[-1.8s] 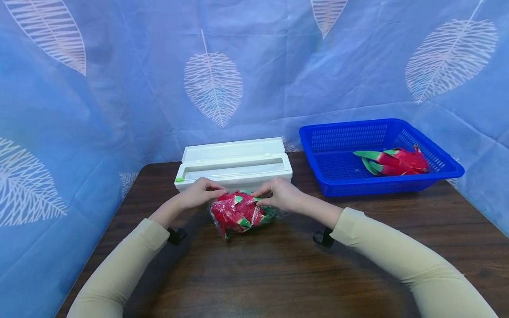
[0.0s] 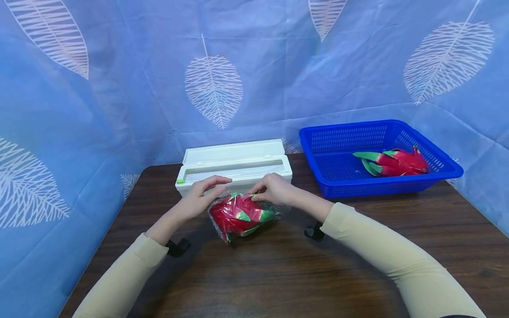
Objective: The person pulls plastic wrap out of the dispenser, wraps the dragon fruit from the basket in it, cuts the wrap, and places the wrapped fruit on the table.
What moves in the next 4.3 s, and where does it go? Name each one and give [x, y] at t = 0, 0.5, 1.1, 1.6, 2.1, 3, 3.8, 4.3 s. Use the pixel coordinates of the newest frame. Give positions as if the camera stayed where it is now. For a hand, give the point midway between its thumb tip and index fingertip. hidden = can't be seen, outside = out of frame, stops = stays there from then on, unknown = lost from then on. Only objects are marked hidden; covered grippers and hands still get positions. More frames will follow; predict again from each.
left hand: [236, 187] [242, 206] [241, 204] [241, 204] [240, 202] [239, 201] [241, 200] [240, 195]
right hand: [255, 198] [254, 197] [272, 183] [276, 200] [274, 196] [271, 196] stops

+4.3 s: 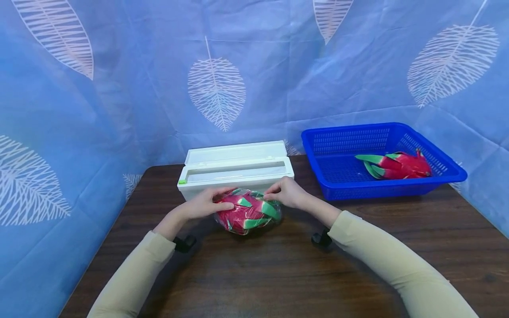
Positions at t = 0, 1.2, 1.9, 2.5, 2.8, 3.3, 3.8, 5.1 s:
left hand: [241, 197] [227, 201] [236, 207] [233, 206] [230, 205] [228, 201] [248, 205] [248, 210]
right hand: [269, 198] [273, 193] [279, 207] [270, 198] [265, 203] [267, 201] [282, 199] [283, 198]

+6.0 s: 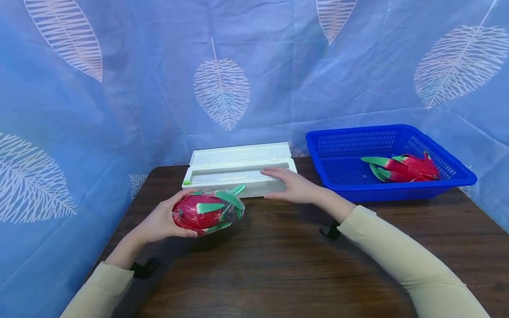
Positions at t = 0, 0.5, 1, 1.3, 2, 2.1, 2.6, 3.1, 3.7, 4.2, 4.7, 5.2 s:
dragon fruit in plastic wrap: [204, 213] [176, 195] [154, 190] [150, 191] [152, 199] [153, 200] [155, 200] [157, 197] [153, 198] stops
left hand: [203, 212] [177, 196] [154, 191] [148, 192] [150, 200] [151, 201] [152, 202] [158, 188] [195, 178] [209, 179] stops
right hand: [269, 184] [261, 180] [250, 188] [248, 190] unknown

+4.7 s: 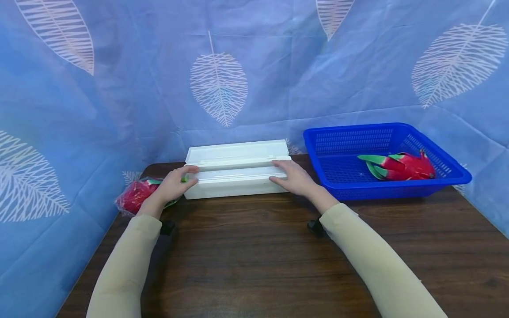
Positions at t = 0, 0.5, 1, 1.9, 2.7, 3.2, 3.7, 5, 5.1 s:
clear plastic wrap sheet: hidden [235, 172] [236, 168] [235, 163] [235, 158] [234, 152] [233, 144] [230, 126] [230, 124]
left hand: [205, 175] [205, 174] [202, 170] [198, 158] [193, 143] [188, 128] [182, 117] [167, 84] [165, 81]
right hand: [277, 169] [278, 167] [280, 162] [279, 150] [282, 132] [283, 117] [283, 103] [286, 68] [286, 65]

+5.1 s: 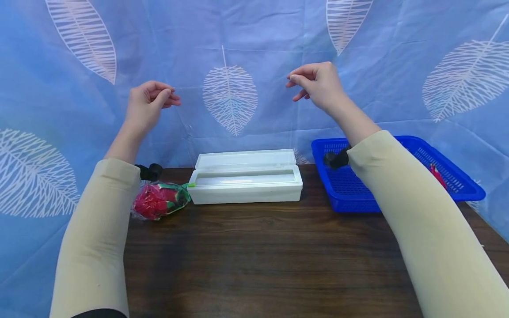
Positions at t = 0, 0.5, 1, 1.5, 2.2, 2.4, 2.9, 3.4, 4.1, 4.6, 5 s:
clear plastic wrap sheet: [239, 133] [238, 126] [236, 122] [236, 125] [236, 149] [235, 160] [236, 191] [238, 224] [241, 239] [244, 242] [243, 245]
left hand: [180, 91] [174, 78] [168, 72] [160, 84] [159, 126] [160, 140] [161, 190] [174, 238] [191, 271] [191, 286] [188, 292]
right hand: [295, 77] [296, 64] [297, 56] [301, 64] [305, 110] [307, 121] [304, 173] [300, 219] [299, 261] [299, 279] [307, 296]

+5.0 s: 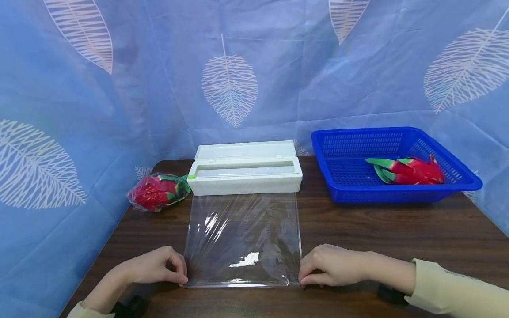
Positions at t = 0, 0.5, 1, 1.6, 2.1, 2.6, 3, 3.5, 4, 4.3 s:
left hand: [190, 283] [189, 286] [185, 296] [207, 236] stops
right hand: [308, 286] [314, 296] [321, 300] [316, 265] [323, 240] [354, 176] [381, 146] [399, 146] [410, 161] [409, 166]

